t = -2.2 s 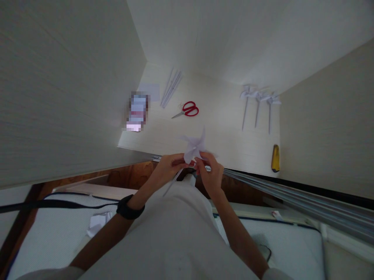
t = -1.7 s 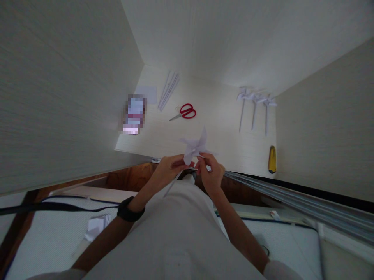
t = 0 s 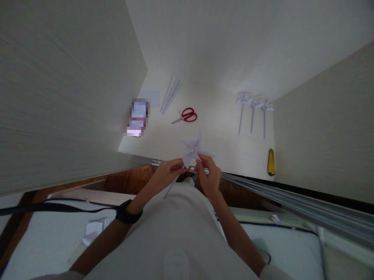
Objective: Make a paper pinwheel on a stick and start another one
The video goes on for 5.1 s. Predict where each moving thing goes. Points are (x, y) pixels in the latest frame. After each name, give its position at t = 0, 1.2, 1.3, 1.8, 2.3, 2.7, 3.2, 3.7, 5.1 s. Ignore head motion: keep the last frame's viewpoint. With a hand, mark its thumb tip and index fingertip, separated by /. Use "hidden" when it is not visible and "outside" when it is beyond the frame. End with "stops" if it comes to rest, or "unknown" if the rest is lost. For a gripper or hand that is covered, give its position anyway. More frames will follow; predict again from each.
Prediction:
white paper pinwheel on a stick: (187, 162) (171, 155) (166, 153) (169, 162) (173, 151) (173, 148) (174, 148) (177, 148) (172, 150)
left hand: (190, 169)/(191, 165) (166, 161)/(167, 157) (162, 160)/(162, 156) (167, 166)/(167, 162) (172, 152)/(172, 149) (173, 149)/(173, 147) stops
right hand: (196, 161)/(195, 158) (202, 154)/(200, 151) (208, 155)/(206, 151) (212, 162)/(208, 159) (206, 145)/(202, 149) (194, 142)/(193, 145) (192, 144)/(191, 145) (197, 146)/(196, 141) (187, 154)/(186, 150)

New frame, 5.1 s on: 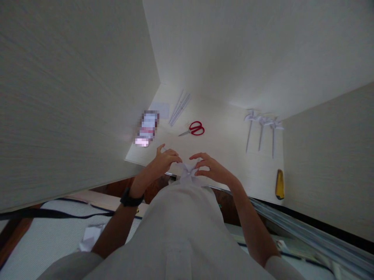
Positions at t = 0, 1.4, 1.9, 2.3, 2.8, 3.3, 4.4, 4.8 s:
white paper pinwheel on a stick: (178, 166) (188, 151) (189, 162) (190, 164) (193, 161) (185, 159) stops
left hand: (180, 166)/(181, 161) (189, 157)/(187, 153) (190, 168)/(188, 163) (191, 170)/(190, 166) (193, 164)/(192, 160) (185, 162)/(184, 160) (186, 161)/(187, 160) unknown
right hand: (194, 173)/(192, 168) (215, 164)/(222, 158) unknown

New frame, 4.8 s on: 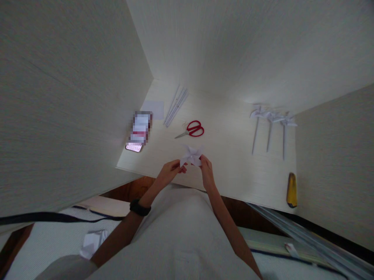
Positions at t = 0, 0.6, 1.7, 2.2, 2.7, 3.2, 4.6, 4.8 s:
white paper pinwheel on a stick: (183, 163) (183, 156) (178, 149) (179, 149) (183, 150) (214, 158) (233, 129) (234, 128)
right hand: (197, 156)/(194, 155) (176, 173)/(174, 172) (183, 171)/(184, 169) (184, 171)/(185, 169) (187, 170)/(187, 168) (208, 170)/(210, 168) (232, 145)/(234, 146) (240, 141)/(243, 142)

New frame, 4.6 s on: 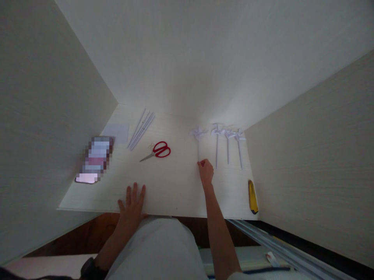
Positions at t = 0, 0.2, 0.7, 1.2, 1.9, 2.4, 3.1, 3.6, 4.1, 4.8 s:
white paper pinwheel on a stick: (198, 146) (199, 145) (199, 145) (199, 145) (199, 145) (199, 145) (205, 140) stops
right hand: (199, 162)/(202, 162) (206, 157)/(209, 158) (241, 163)/(246, 164) (240, 161)/(244, 162) (223, 153)/(227, 153) (215, 152)/(220, 151) (204, 150)/(207, 150) (207, 149)/(211, 149) (218, 156)/(222, 156) (172, 187)/(174, 186)

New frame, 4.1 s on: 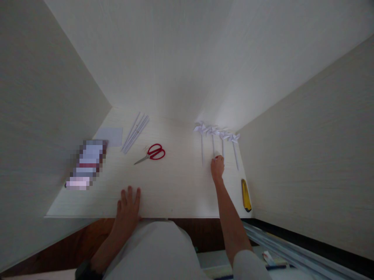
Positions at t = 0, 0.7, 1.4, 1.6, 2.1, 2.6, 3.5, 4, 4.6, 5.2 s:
left hand: (141, 204)/(140, 192) (144, 202)/(141, 191) (158, 191)/(158, 181) (160, 191)/(160, 181) (160, 191)/(159, 181) (125, 171)/(124, 167) (126, 150)/(123, 144) stops
right hand: (212, 157)/(216, 156) (167, 189)/(170, 188) (157, 188)/(160, 185) (157, 187)/(159, 185) (205, 163)/(207, 163) (185, 177)/(186, 176) (165, 193)/(167, 190) stops

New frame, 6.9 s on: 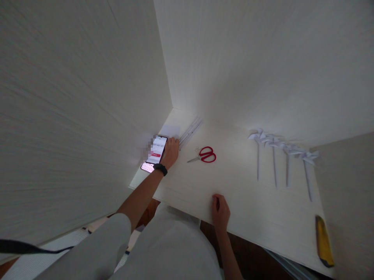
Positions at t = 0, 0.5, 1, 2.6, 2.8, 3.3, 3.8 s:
left hand: (181, 148)/(179, 142) (173, 144)/(171, 138) (171, 148)/(170, 142) (176, 144)/(177, 139) (178, 145)/(178, 140) (176, 144)/(176, 138) (173, 135)/(172, 132)

